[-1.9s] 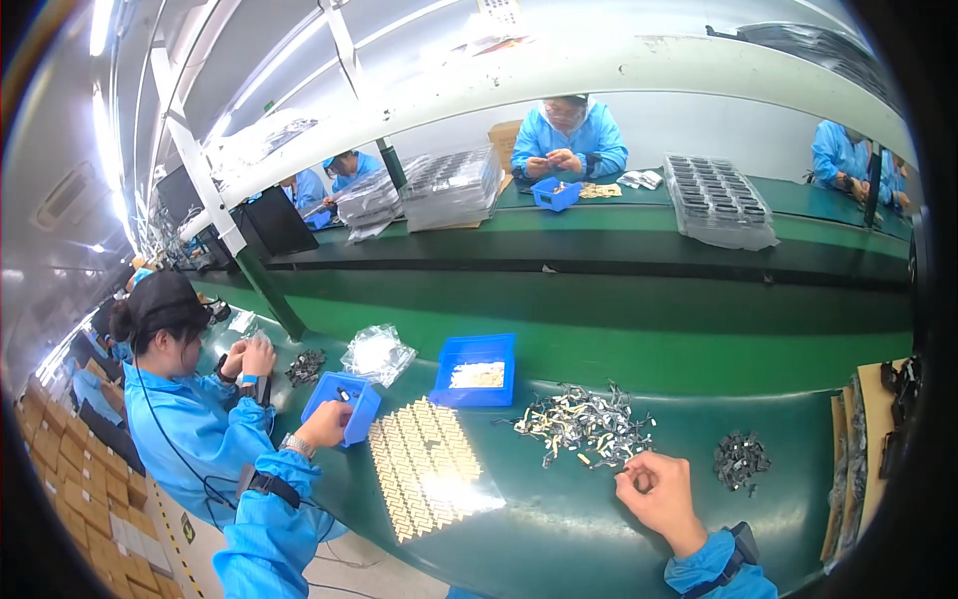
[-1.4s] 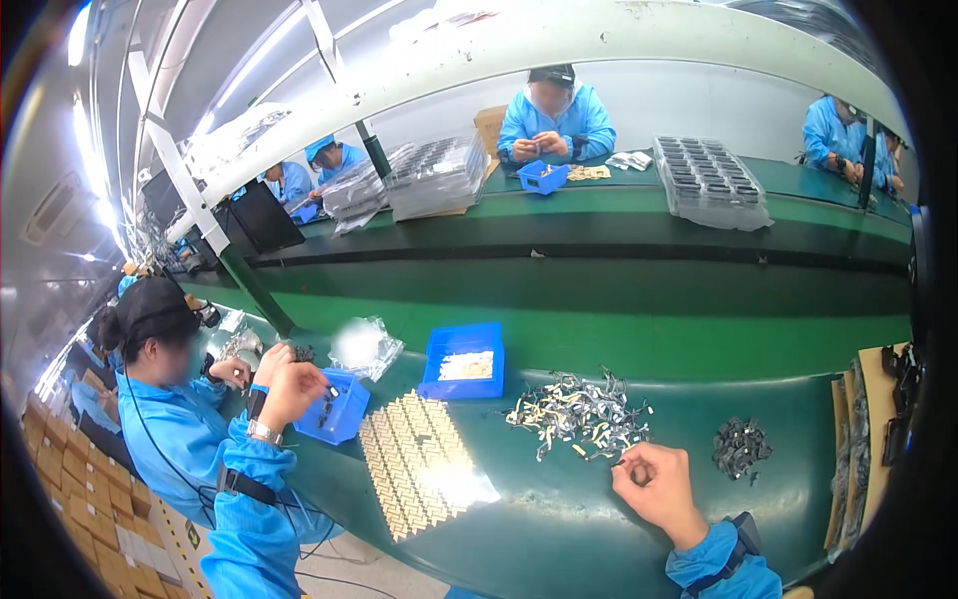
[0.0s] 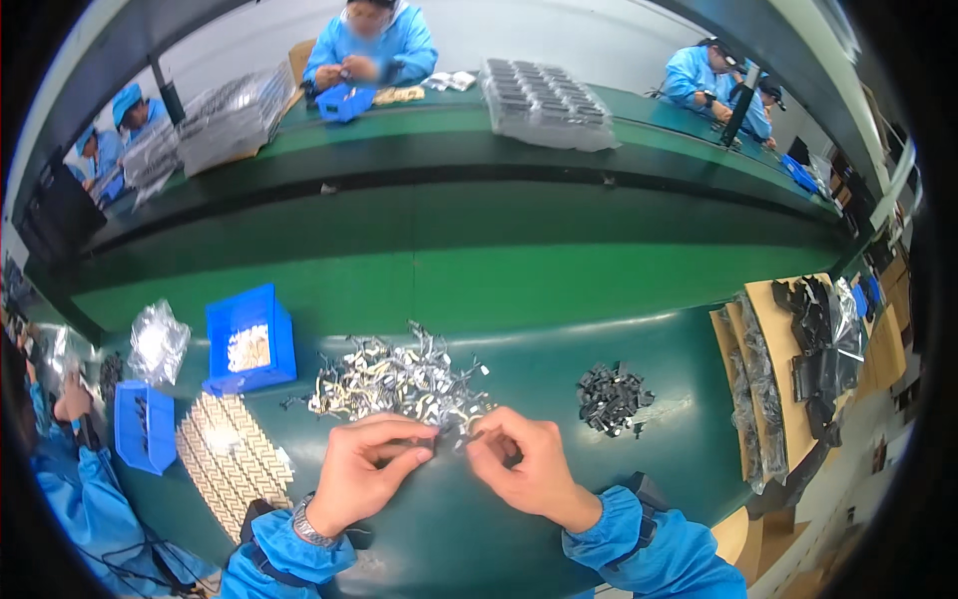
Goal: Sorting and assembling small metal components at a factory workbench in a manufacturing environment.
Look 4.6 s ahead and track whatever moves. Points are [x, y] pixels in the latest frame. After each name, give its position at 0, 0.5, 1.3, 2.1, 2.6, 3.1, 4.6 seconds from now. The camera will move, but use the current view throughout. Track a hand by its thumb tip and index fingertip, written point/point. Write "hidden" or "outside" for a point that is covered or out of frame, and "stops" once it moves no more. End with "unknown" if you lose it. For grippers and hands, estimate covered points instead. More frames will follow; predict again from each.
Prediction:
small black plastic part: [430, 442] [456, 456] [455, 469] [454, 476] stops
thin flex cable strip: [464, 439] [482, 449] [467, 467] [461, 474] stops
left hand: [425, 456]/[432, 432] [442, 472]/[447, 444] [444, 480]/[441, 461] [446, 485]/[447, 467] stops
right hand: [464, 448]/[473, 437] [471, 457]/[478, 447] [466, 475]/[479, 469] [459, 483]/[478, 479] [459, 483]/[477, 480] [461, 482]/[480, 479] [459, 485]/[460, 473]

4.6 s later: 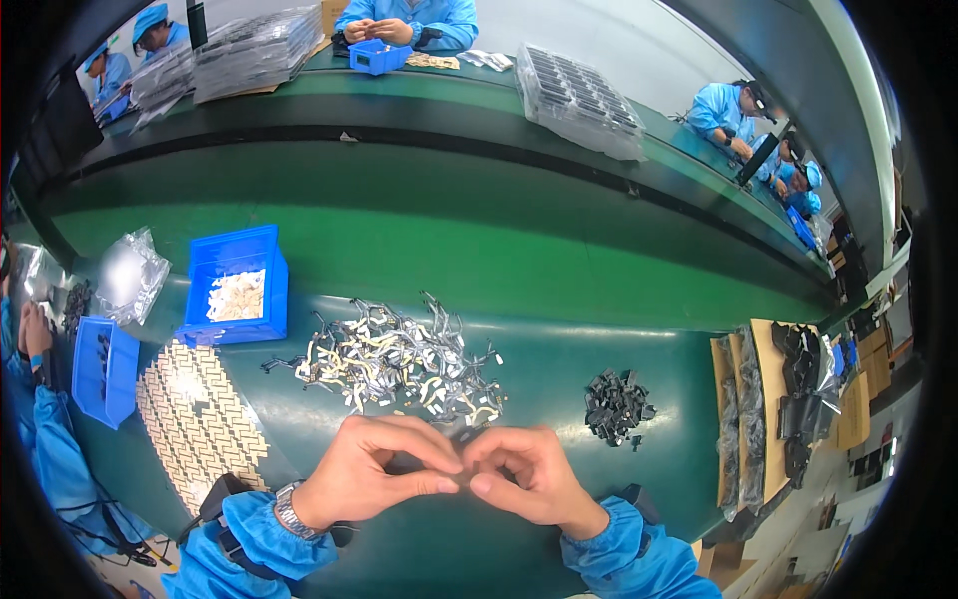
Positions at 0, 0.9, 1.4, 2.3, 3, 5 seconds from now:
thin flex cable strip: [467, 476] [466, 474] [463, 477] [463, 473] [461, 455] [495, 462]
left hand: [450, 487]/[456, 469] [451, 485]/[458, 457] [459, 485]/[455, 465] [454, 482]/[459, 462] [449, 462]/[450, 453] [466, 456]/[473, 445]
right hand: [465, 483]/[466, 470] [470, 482]/[461, 472] [461, 481]/[466, 479] [463, 470]/[462, 471] [470, 463]/[467, 447] [623, 361]/[633, 373]

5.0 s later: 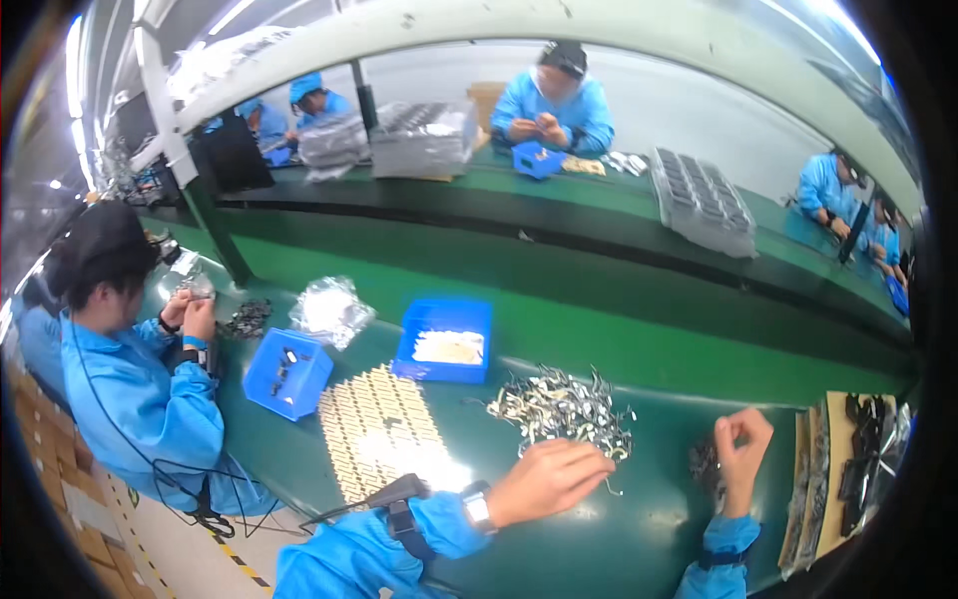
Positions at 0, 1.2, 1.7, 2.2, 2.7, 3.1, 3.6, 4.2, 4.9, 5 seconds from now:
left hand: [593, 475]/[600, 466] [342, 534]/[342, 514] [351, 547]/[348, 523] [366, 535]/[361, 522] [368, 536]/[361, 522] [349, 544]/[345, 529] [345, 541]/[341, 528] [350, 532]/[347, 522] [358, 526]/[349, 520] [358, 525]/[349, 520]
right hand: [712, 424]/[719, 434] [428, 560]/[415, 523] [428, 548]/[416, 518] [445, 539]/[432, 516] [448, 542]/[434, 521] [427, 547]/[417, 526] [422, 549]/[412, 526] [432, 546]/[421, 525] [440, 541]/[425, 519] [440, 540]/[425, 519]

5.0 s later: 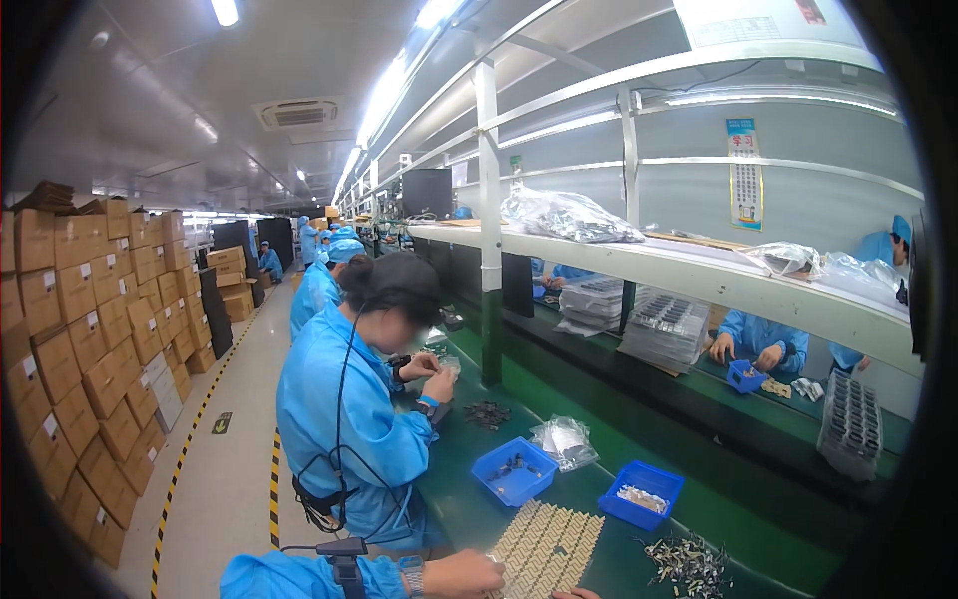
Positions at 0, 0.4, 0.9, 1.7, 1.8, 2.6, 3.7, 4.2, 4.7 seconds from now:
left hand: [490, 593]/[484, 587] outside/[485, 593] outside/[477, 595] outside/[472, 594] outside/[472, 593] [468, 593]/[480, 586] [489, 569]/[495, 559] [672, 590]/[670, 578] outside

